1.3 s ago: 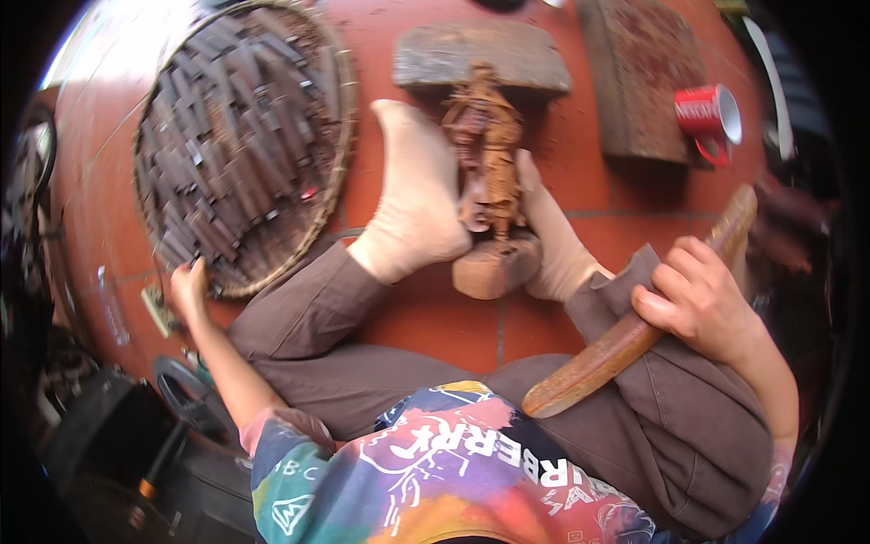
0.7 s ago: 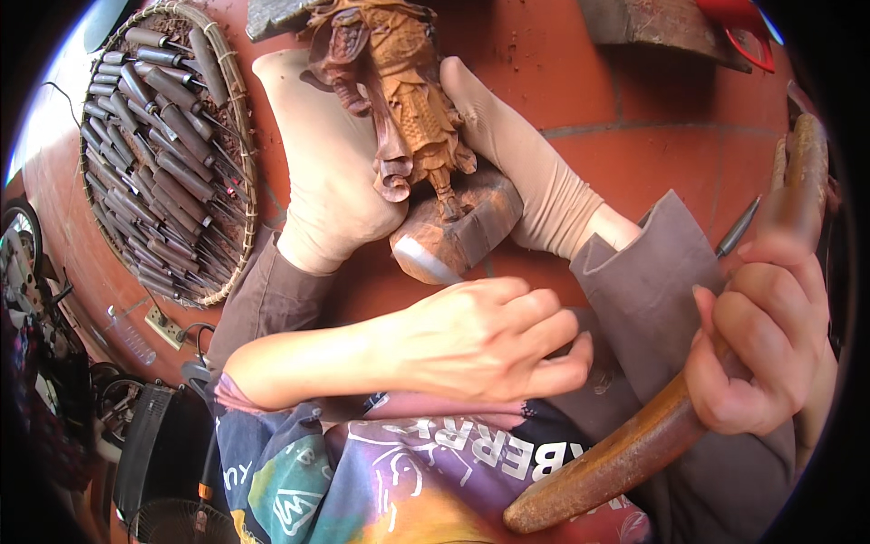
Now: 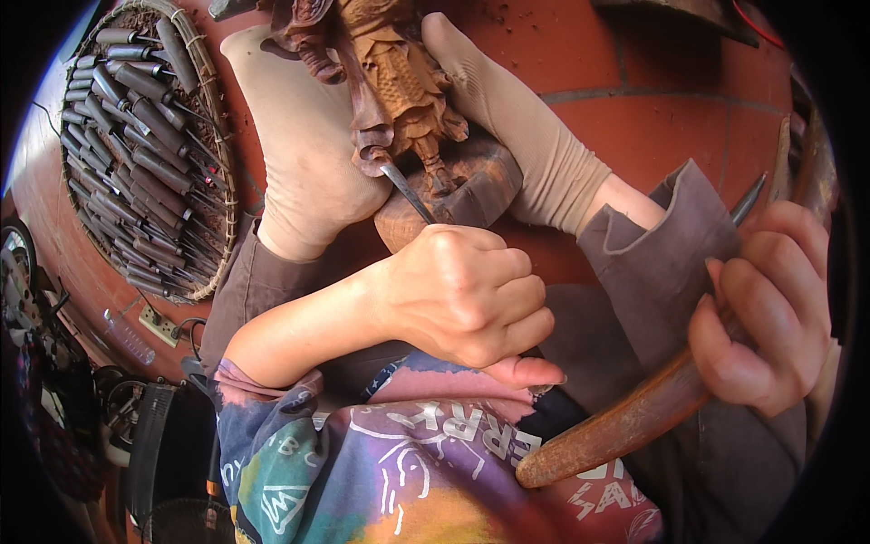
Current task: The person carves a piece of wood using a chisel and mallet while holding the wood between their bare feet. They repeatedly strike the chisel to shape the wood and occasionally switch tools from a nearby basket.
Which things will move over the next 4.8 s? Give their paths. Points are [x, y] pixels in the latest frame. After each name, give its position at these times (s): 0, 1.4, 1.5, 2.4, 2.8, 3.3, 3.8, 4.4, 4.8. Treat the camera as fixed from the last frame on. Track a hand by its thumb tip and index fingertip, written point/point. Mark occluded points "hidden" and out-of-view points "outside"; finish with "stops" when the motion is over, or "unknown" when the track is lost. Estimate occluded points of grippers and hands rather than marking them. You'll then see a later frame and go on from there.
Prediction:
long wooden mallet: [680, 384] [771, 326] [781, 323] [728, 345] [716, 350] [744, 352] [750, 303] [763, 300] [752, 285]
wooden-handled chisel: [424, 215] [418, 195] [415, 190] [429, 227] [429, 217] [419, 208] [412, 197] [402, 184] [402, 173]
left hand: [544, 357]/[490, 321] [599, 361]/[515, 312] [599, 364]/[518, 307] [550, 395]/[491, 333] [543, 376]/[487, 323] [558, 383]/[492, 322] [588, 375]/[516, 303] [599, 326]/[517, 283] [610, 309]/[520, 277]
right hand: [722, 276]/[719, 316] [782, 195]/[818, 235] [782, 179]/[818, 218] [732, 229]/[764, 250] [731, 263]/[758, 267] [742, 232]/[779, 260] [735, 193]/[776, 208] [728, 191]/[747, 190] [743, 192]/[758, 186]

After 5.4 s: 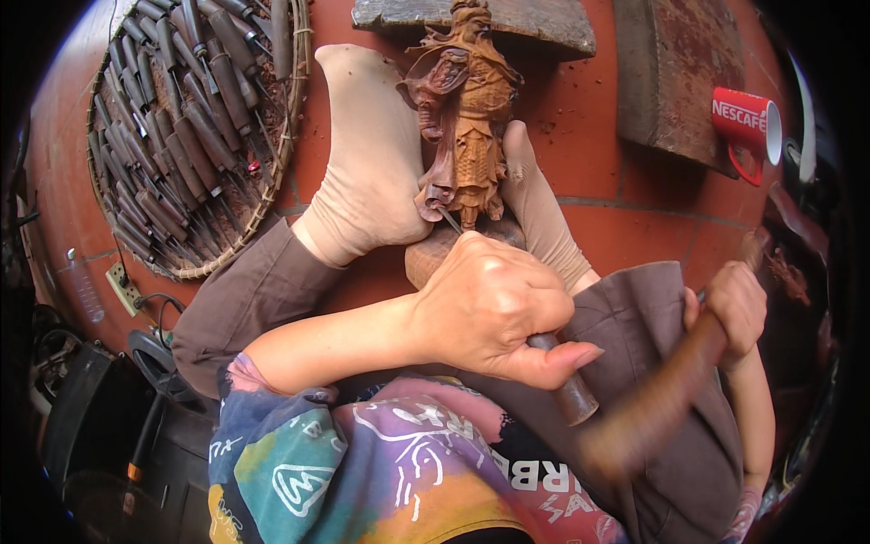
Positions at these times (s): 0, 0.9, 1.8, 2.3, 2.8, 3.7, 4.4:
long wooden mallet: [687, 364] [674, 410] [669, 433] [653, 431] [661, 437] [679, 426] [655, 447]
wooden-handled chisel: [457, 228] [444, 220] [482, 296] [457, 258] [459, 251] [449, 237] [471, 419]
left hand: [579, 357]/[512, 327] [531, 376]/[483, 337] [542, 478]/[505, 408] [535, 437]/[490, 359] [533, 439]/[497, 352] [519, 427]/[484, 347] [471, 505]/[501, 448]
right hand: [691, 294]/[706, 301] [699, 325]/[720, 347] [660, 364]/[691, 371] [655, 370]/[681, 367] [663, 348]/[693, 363] [695, 327]/[720, 351] [664, 368]/[692, 380]

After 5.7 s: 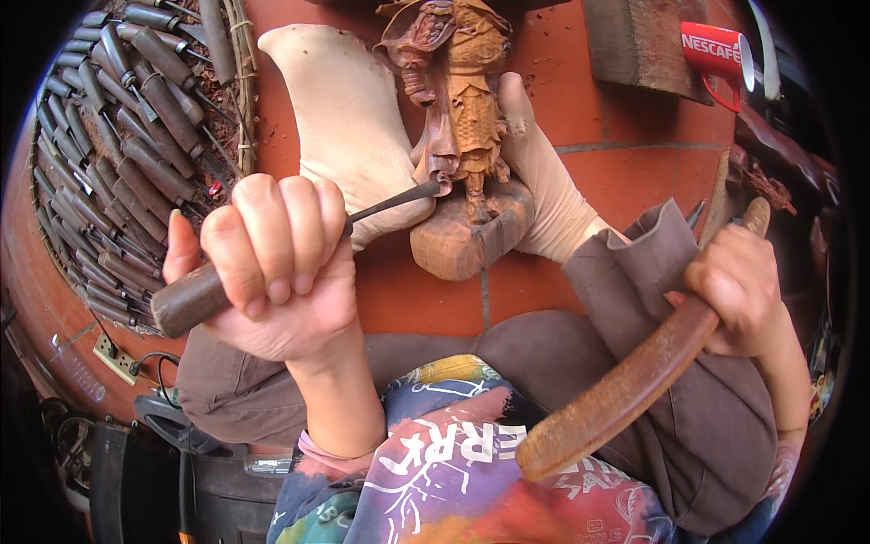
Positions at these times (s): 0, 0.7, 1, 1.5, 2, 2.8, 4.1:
long wooden mallet: [655, 360] [263, 458] [253, 489] [623, 467] [704, 393] [702, 382] [764, 438]
wooden-handled chisel: [292, 248] [247, 316] [227, 352] [197, 414] [503, 287] [491, 245] [469, 218]
left hand: [168, 216]/[250, 320] [197, 265]/[227, 154] [198, 271]/[234, 173] [78, 410]/[215, 431] [612, 441]/[579, 394] [622, 419]/[552, 357] [578, 419]/[506, 360]
right hand: [685, 306]/[696, 282] [637, 357]/[740, 253] [708, 380]/[802, 333] [750, 387]/[790, 370] [701, 334]/[726, 323] [694, 327]/[722, 300] [770, 296]/[797, 321]

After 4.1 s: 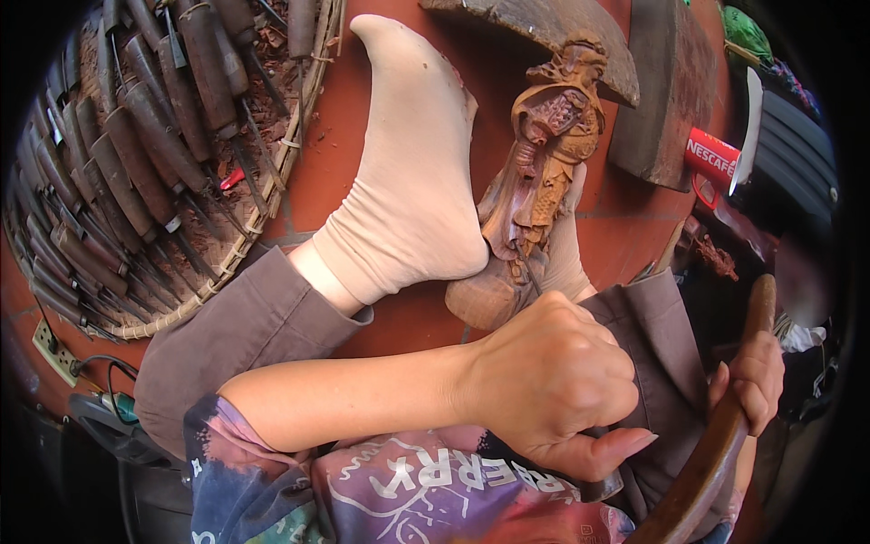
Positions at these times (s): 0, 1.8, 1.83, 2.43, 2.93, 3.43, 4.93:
long wooden mallet: [718, 442] [649, 404] [648, 403] [647, 399] [643, 397] [625, 479] [618, 438]
wooden-handled chisel: [538, 288] [400, 324] [401, 325] [432, 332] [436, 346] [411, 353] [431, 332]
left hand: [617, 438]/[569, 404] [425, 337]/[337, 310] [429, 335]/[341, 311] [467, 331]/[388, 335] [466, 330]/[403, 346] [469, 318]/[415, 336] [472, 330]/[389, 315]
right hand: [721, 354]/[740, 372] [654, 372]/[682, 355] [654, 371]/[682, 354] [656, 369]/[683, 346] [660, 372]/[677, 347] [641, 448]/[615, 467] [637, 415]/[598, 437]

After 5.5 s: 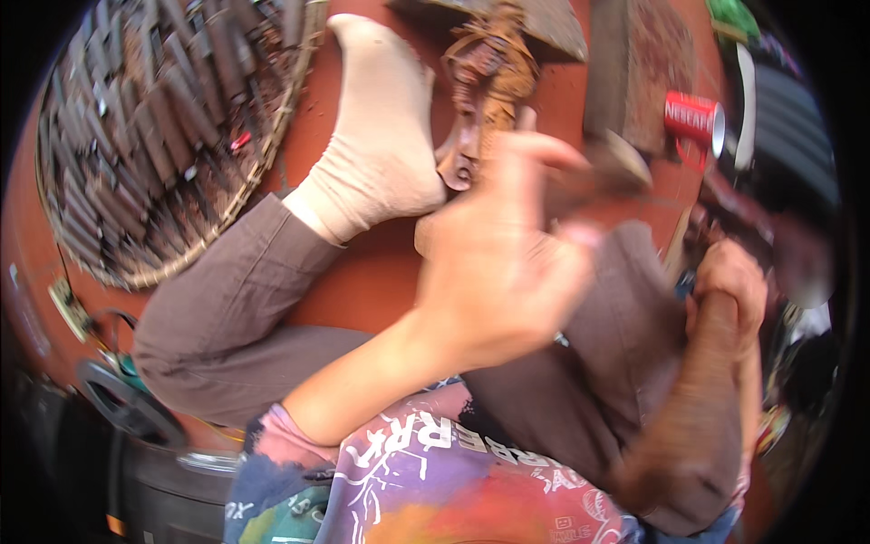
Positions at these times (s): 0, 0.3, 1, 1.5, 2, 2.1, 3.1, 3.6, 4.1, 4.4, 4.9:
long wooden mallet: [700, 374] [756, 390] [755, 411] [794, 270] [789, 266] [827, 335] [680, 360] [700, 361] [695, 366] [701, 372] [703, 366]
wooden-handled chisel: [578, 188] [589, 233] [574, 212] [603, 192] [638, 188] [638, 275] [484, 239] [486, 214] [481, 207] [481, 215] [486, 212]
left hand: [571, 230]/[548, 173] [676, 302]/[639, 250] [676, 324]/[602, 247] [690, 249]/[593, 204] [707, 249]/[637, 200] [724, 343]/[691, 272] [595, 376]/[540, 321] [616, 356]/[552, 298] [606, 370]/[535, 302] [584, 392]/[524, 316] [623, 351]/[549, 298]
right hand: [693, 297]/[702, 284] [685, 311]/[700, 293] [690, 317]/[706, 302] [716, 279]/[732, 265] [708, 272]/[725, 254] [695, 297]/[718, 283] [654, 306]/[681, 295] [676, 292]/[701, 292] [696, 286]/[715, 298] [693, 287]/[714, 295] [685, 291]/[707, 296]

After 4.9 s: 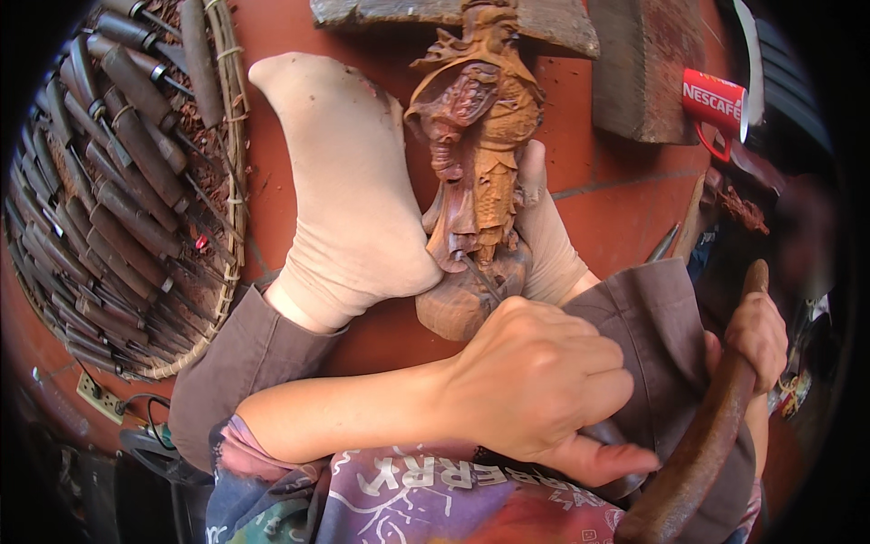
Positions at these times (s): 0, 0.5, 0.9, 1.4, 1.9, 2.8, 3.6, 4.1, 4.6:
long wooden mallet: [718, 415] [736, 402] [706, 417] [695, 429] [774, 392] [798, 360] [813, 371] [799, 300] [771, 293]
wooden-handled chisel: [496, 295] [499, 285] [490, 284] [563, 455] [543, 287] [499, 253] [527, 255] [493, 246] [654, 345]
left hand: [634, 450]/[567, 402] [659, 428]/[570, 390] [604, 441]/[537, 396] [593, 429]/[525, 396] [666, 451]/[628, 383] [715, 350]/[625, 315] [710, 369]/[634, 330] [735, 284]/[650, 287] [644, 386]/[641, 333]
right hand: [711, 331]/[732, 342] [724, 318]/[743, 326] [729, 328]/[746, 349] [716, 329]/[739, 348] [699, 345]/[725, 332] [711, 315]/[744, 273] [712, 308]/[739, 268] [722, 316]/[748, 283] [685, 326]/[704, 293]

